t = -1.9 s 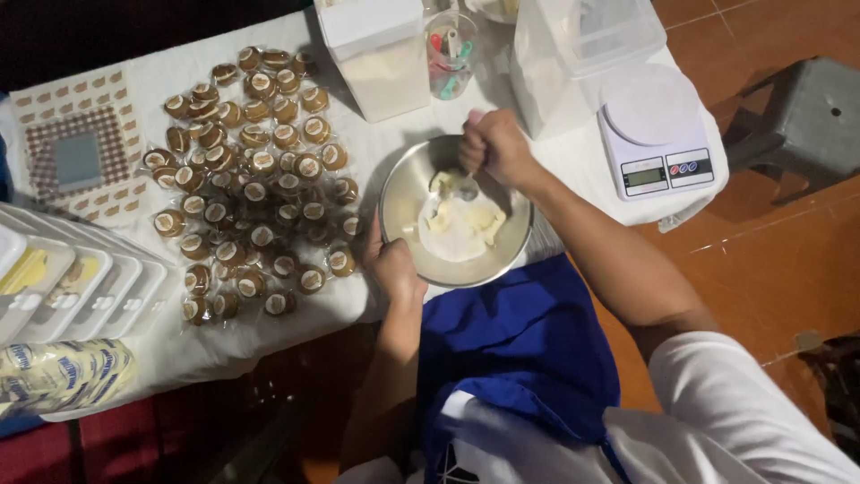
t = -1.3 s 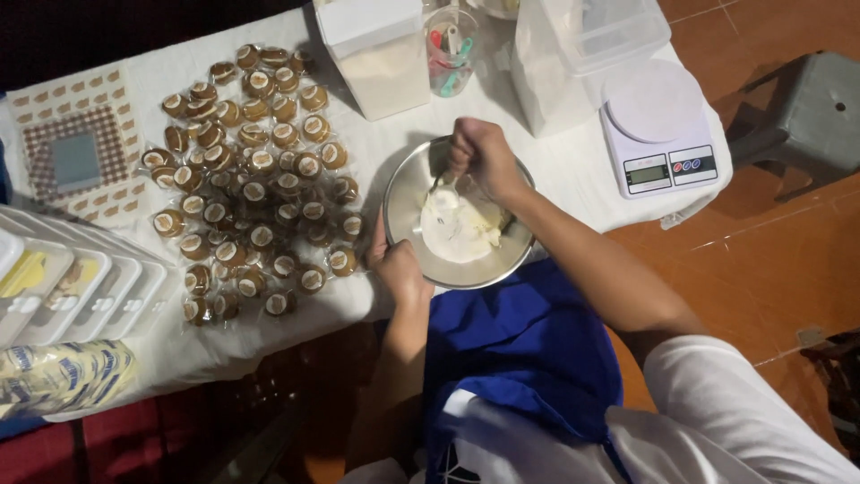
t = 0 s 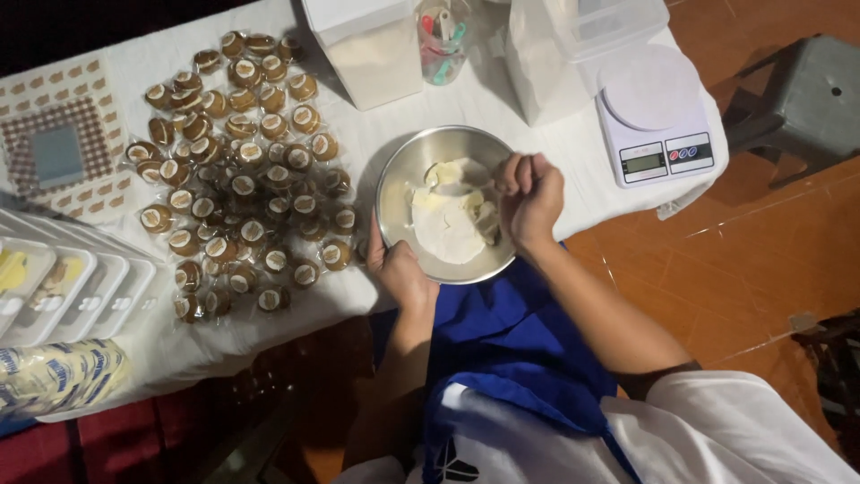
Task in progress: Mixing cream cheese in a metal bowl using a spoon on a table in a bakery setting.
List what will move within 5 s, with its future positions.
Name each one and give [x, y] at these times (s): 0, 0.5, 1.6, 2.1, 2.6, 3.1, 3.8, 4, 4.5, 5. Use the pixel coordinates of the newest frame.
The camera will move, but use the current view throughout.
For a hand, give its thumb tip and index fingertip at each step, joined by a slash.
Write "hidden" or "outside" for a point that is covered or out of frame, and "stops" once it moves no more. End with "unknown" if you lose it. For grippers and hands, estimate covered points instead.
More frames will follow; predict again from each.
metal spoon: [494, 206] [490, 199] [473, 189] [471, 194] [481, 188] [464, 191] [502, 197] [496, 179] [492, 165] [490, 183]
left hand: [414, 249]/[373, 206] [409, 239]/[374, 198] [417, 248]/[385, 198] [421, 247]/[382, 195] [417, 243]/[381, 195] [417, 230]/[375, 195] [416, 239]/[378, 194] stops
right hand: [538, 155]/[528, 190] [542, 139]/[548, 179] [523, 83]/[518, 126] [535, 121]/[524, 168] [544, 100]/[533, 151] [482, 115]/[486, 155] [547, 143]/[541, 174] [572, 110]/[560, 145] [526, 91]/[525, 133] [505, 102]/[511, 147]

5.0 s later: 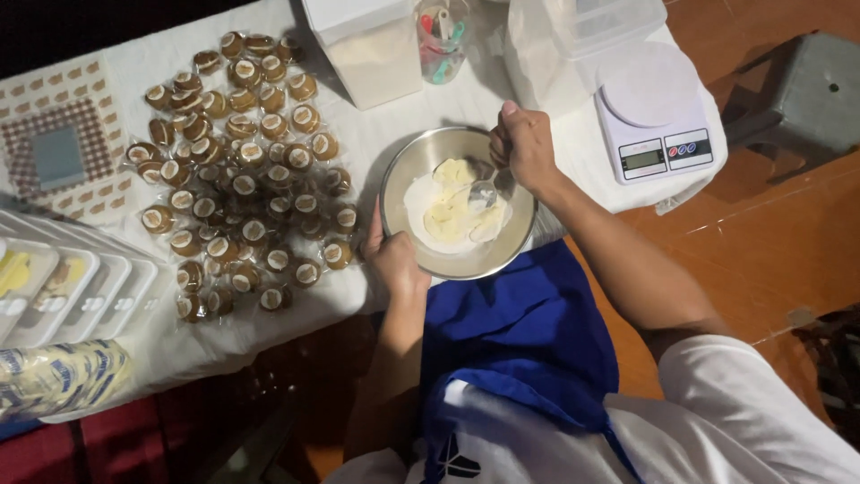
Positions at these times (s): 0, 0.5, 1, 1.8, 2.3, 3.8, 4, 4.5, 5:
metal spoon: [490, 181] [481, 153] [496, 193] [514, 201] [505, 194] [456, 230] [474, 199] [458, 224] [481, 186]
right hand: [504, 101]/[510, 145] [475, 111]/[492, 150] [525, 143]/[528, 172] [542, 183]/[528, 192] [560, 199]/[535, 196] [478, 231]/[464, 230] [509, 218]/[498, 211] [479, 254]/[492, 259] [515, 210]/[498, 197]

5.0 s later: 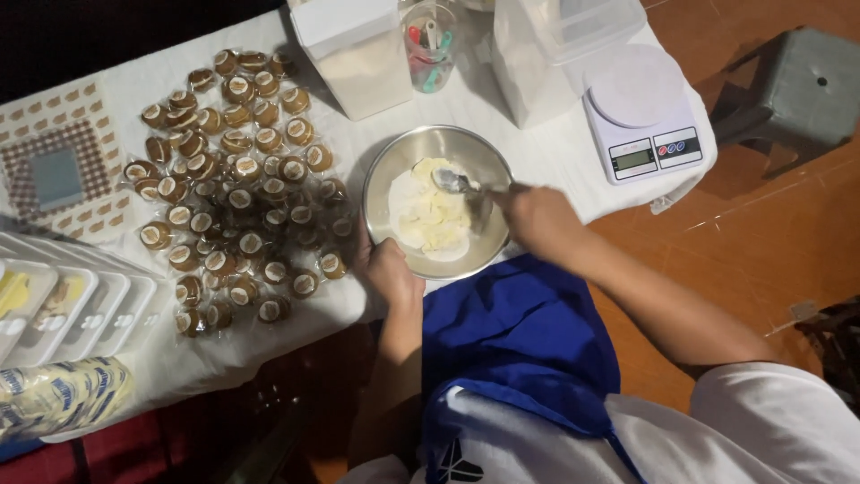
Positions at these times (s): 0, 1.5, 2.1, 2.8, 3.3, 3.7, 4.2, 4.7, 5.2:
metal mixing bowl: [439, 202] [438, 200] [444, 199] [444, 201] [442, 205] [455, 210] stops
metal spoon: [472, 188] [461, 178] [451, 218] [463, 239] [476, 187] [445, 205] [466, 217] [460, 199] [485, 193]
left hand: [403, 245]/[359, 201] [402, 239]/[361, 196] [397, 230]/[380, 207] [399, 233]/[366, 191] [394, 234]/[365, 180] [404, 237]/[379, 183] [402, 242]/[371, 189] stops
right hand: [507, 210]/[489, 198] [495, 191]/[481, 189] [485, 222]/[471, 220] [493, 244]/[484, 243] [518, 181]/[513, 188] [465, 198]/[458, 199] [497, 208]/[489, 215] [499, 209]/[507, 215] [507, 187]/[488, 192]

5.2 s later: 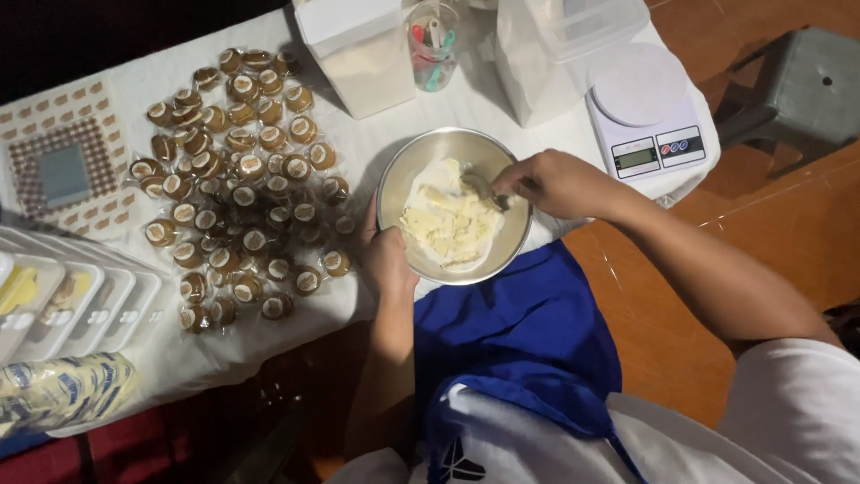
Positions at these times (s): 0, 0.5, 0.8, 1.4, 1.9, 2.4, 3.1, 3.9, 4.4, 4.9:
metal spoon: [489, 192] [466, 225] [470, 221] [486, 198] [467, 180] [484, 233] [473, 195] [477, 214] [473, 215] [506, 197]
left hand: [409, 241]/[376, 187] [406, 234]/[382, 181] [408, 235]/[381, 179] [415, 235]/[384, 179] [402, 246]/[379, 212] [403, 220]/[373, 170] [402, 234]/[375, 185] [399, 236]/[368, 184] [397, 235]/[372, 181] [406, 235]/[375, 174]
right hand: [511, 187]/[492, 191] [505, 213]/[489, 219] [511, 204]/[494, 216] [517, 197]/[524, 208] [499, 181]/[494, 184] [507, 226]/[497, 226] [498, 192]/[506, 192] [495, 210]/[490, 218] [504, 193]/[515, 199] [530, 175]/[549, 187]

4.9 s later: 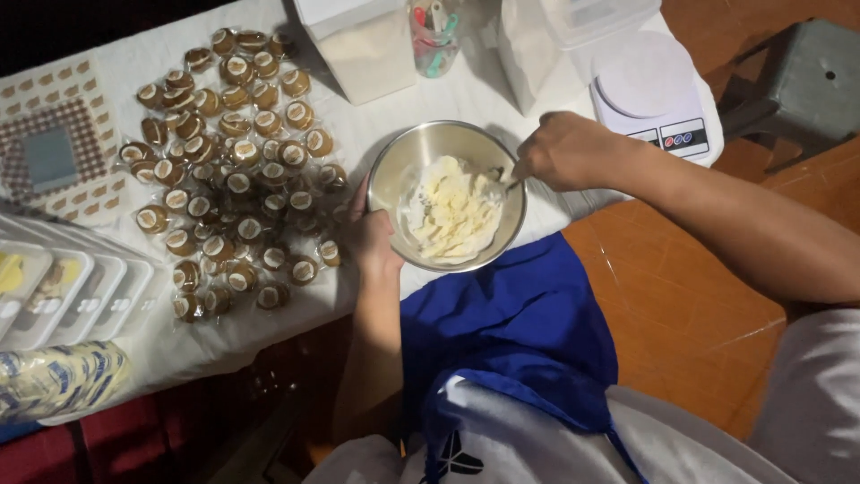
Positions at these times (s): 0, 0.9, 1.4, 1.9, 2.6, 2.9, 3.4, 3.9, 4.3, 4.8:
metal spoon: [508, 187] [497, 209] [468, 212] [481, 183] [476, 210] [462, 174] [471, 228] [453, 204] [484, 178] [487, 219]
left hand: [405, 226]/[373, 163] [402, 226]/[372, 172] [415, 230]/[384, 166] [407, 234]/[376, 177] [400, 225]/[369, 173] stops
right hand: [533, 164]/[552, 177] [538, 189]/[530, 198] [471, 218]/[464, 214] [529, 185]/[514, 182] [501, 215]/[499, 218] [497, 192]/[496, 193] [490, 228]/[500, 231] [486, 216]/[497, 222] [518, 179]/[516, 182] [516, 218]/[509, 222]

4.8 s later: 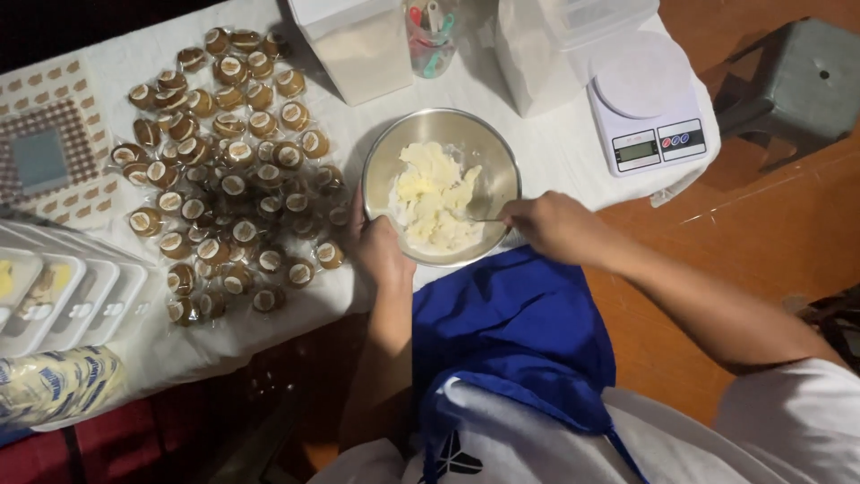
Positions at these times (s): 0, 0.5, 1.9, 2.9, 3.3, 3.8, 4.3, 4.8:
metal spoon: [484, 221] [470, 230] [462, 197] [486, 204] [476, 174] [453, 205] [458, 200] [447, 215]
right hand: [513, 220]/[505, 224] [505, 234]/[507, 240] [496, 186]/[486, 189] [497, 197]/[483, 202] [512, 163]/[499, 163] [484, 219]/[491, 226] [497, 192]/[485, 199] [480, 227]/[491, 235]

